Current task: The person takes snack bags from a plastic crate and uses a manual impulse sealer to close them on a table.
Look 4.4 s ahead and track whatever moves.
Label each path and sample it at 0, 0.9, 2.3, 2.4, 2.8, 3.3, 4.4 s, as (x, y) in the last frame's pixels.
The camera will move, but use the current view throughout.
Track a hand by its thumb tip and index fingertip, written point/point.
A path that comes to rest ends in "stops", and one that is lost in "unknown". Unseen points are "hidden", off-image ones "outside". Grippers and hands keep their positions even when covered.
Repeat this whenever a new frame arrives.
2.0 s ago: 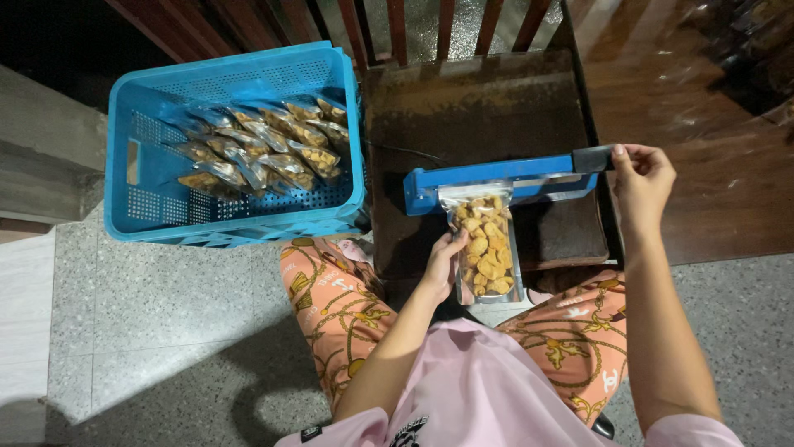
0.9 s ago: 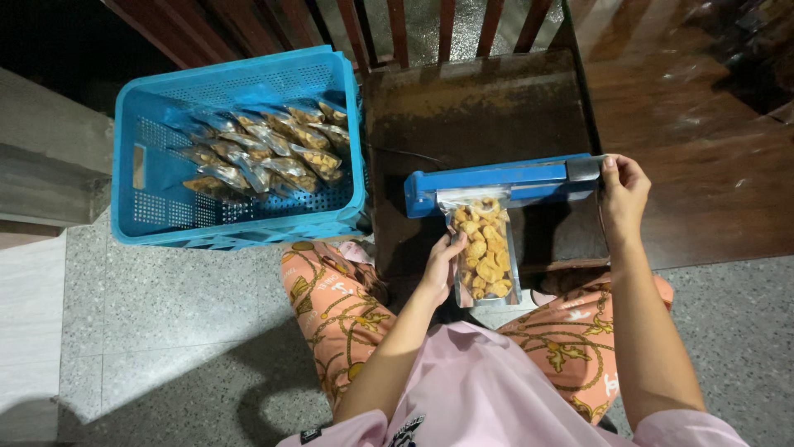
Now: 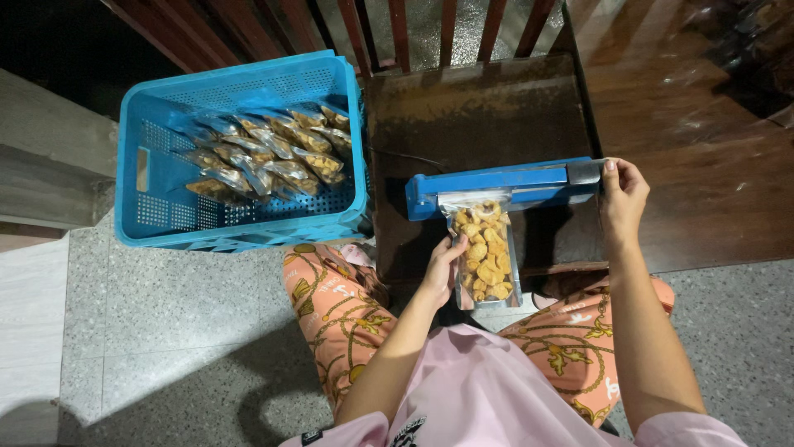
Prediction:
clear pouch of golden snacks: (481, 251) (481, 252) (500, 264) (501, 264) (460, 255) (332, 217) (230, 192)
left hand: (464, 237)/(472, 233) (463, 238)/(471, 234) (484, 256)/(492, 248) (484, 259)/(491, 250) (445, 253)/(428, 235) (312, 219)/(292, 206) (200, 185)/(224, 180)
right hand: (610, 161)/(604, 161) (611, 163)/(604, 162) (533, 249)/(523, 241) (518, 263)/(513, 244) (473, 253)/(473, 234) (344, 219)/(345, 201) (242, 207)/(233, 193)

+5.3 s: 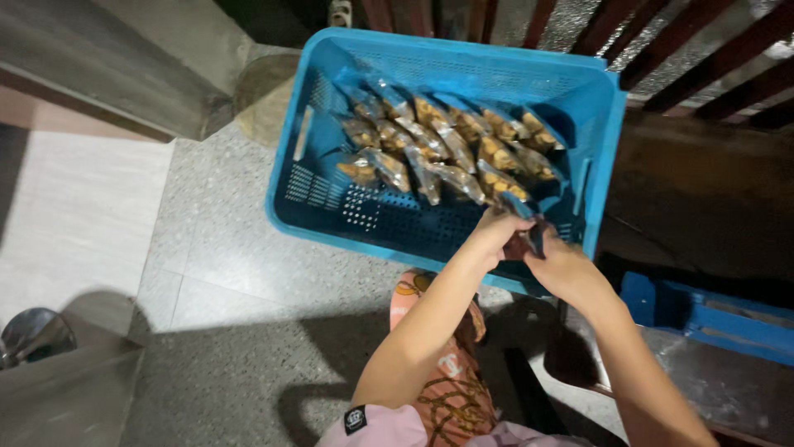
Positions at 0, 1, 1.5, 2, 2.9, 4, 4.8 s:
clear pouch of golden snacks: (524, 232) (566, 151) (559, 172) (556, 192) (519, 198) hidden hidden
clear pouch of golden snacks: (502, 185) (516, 186) (499, 187) (500, 194) (477, 196) hidden hidden
left hand: (532, 220)/(536, 212) (520, 171)/(523, 179) (508, 185)/(502, 183) (507, 186)/(493, 186) (481, 189)/(476, 191) outside outside
right hand: (525, 255)/(541, 215) (614, 165)/(597, 121) (604, 182)/(583, 143) (598, 198)/(573, 163) (513, 180)/(520, 192) outside outside

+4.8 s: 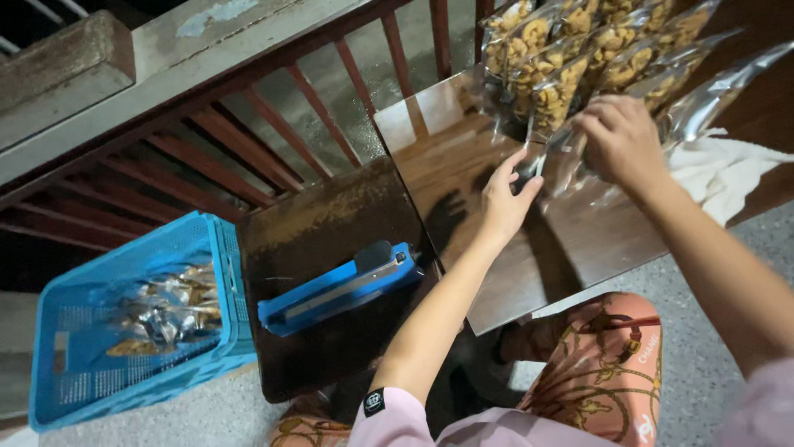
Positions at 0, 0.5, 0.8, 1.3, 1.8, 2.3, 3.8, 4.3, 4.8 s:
clear pouch of golden snacks: (583, 155) (465, 307) (396, 352) (389, 350) (385, 350) (384, 350) stops
blue impulse sealer with black-handled lever: (339, 287) (339, 287) (365, 286) (390, 278) (401, 272) (397, 275) stops
left hand: (537, 180)/(523, 154) (473, 305)/(460, 279) (381, 345)/(382, 328) (368, 337)/(379, 331) (365, 336)/(376, 332) (363, 336)/(374, 331) (357, 340)/(372, 334) (357, 344)/(360, 328) (361, 346)/(345, 326)
right hand: (592, 130)/(580, 120) (474, 257)/(448, 235) (409, 259)/(409, 254) (414, 223)/(421, 219) (436, 224)/(441, 221) (431, 229)/(433, 226) (432, 231)/(433, 228) (446, 249)/(436, 241) (451, 250)/(445, 241)

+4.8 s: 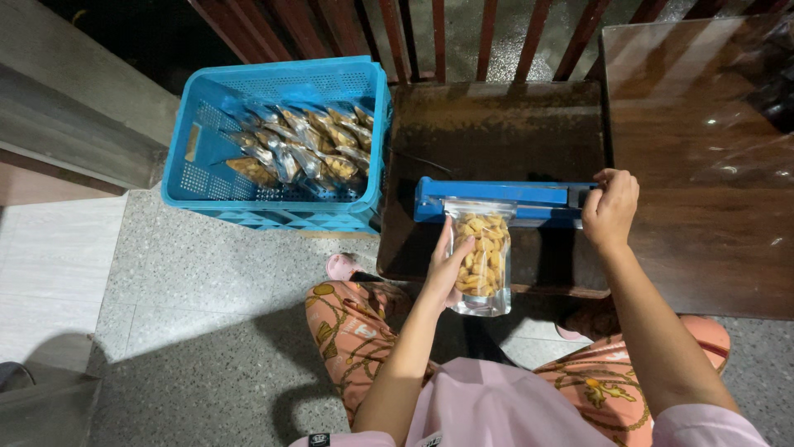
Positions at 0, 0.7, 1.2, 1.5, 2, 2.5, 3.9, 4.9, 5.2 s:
left hand: (472, 240)/(449, 218) (470, 239)/(452, 217) (472, 240)/(452, 213) (471, 241)/(452, 215) (469, 241)/(450, 218) (468, 241)/(449, 218) (468, 241)/(448, 218) (472, 251)/(453, 222) (475, 264)/(446, 224)
right hand: (600, 190)/(600, 178) (619, 153)/(619, 150) (602, 193)/(612, 178) (596, 198)/(604, 189) (595, 199)/(600, 191) (594, 200)/(599, 192) (595, 201)/(600, 192) (633, 185)/(649, 165) (541, 249)/(535, 234)

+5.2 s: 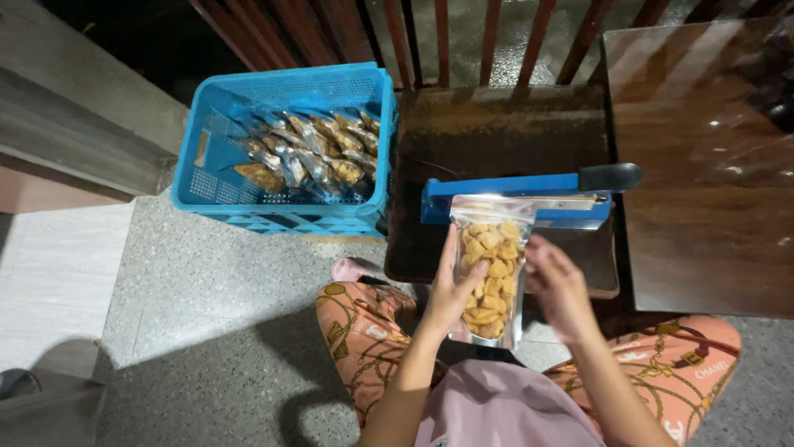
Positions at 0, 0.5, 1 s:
clear pouch of golden snacks: (489, 271) (433, 258) (307, 210)
left hand: (484, 268)/(454, 229) (420, 261)/(386, 230) (286, 222)/(277, 205)
right hand: (548, 253)/(542, 239) (438, 265)/(448, 237) (319, 225)/(321, 188)

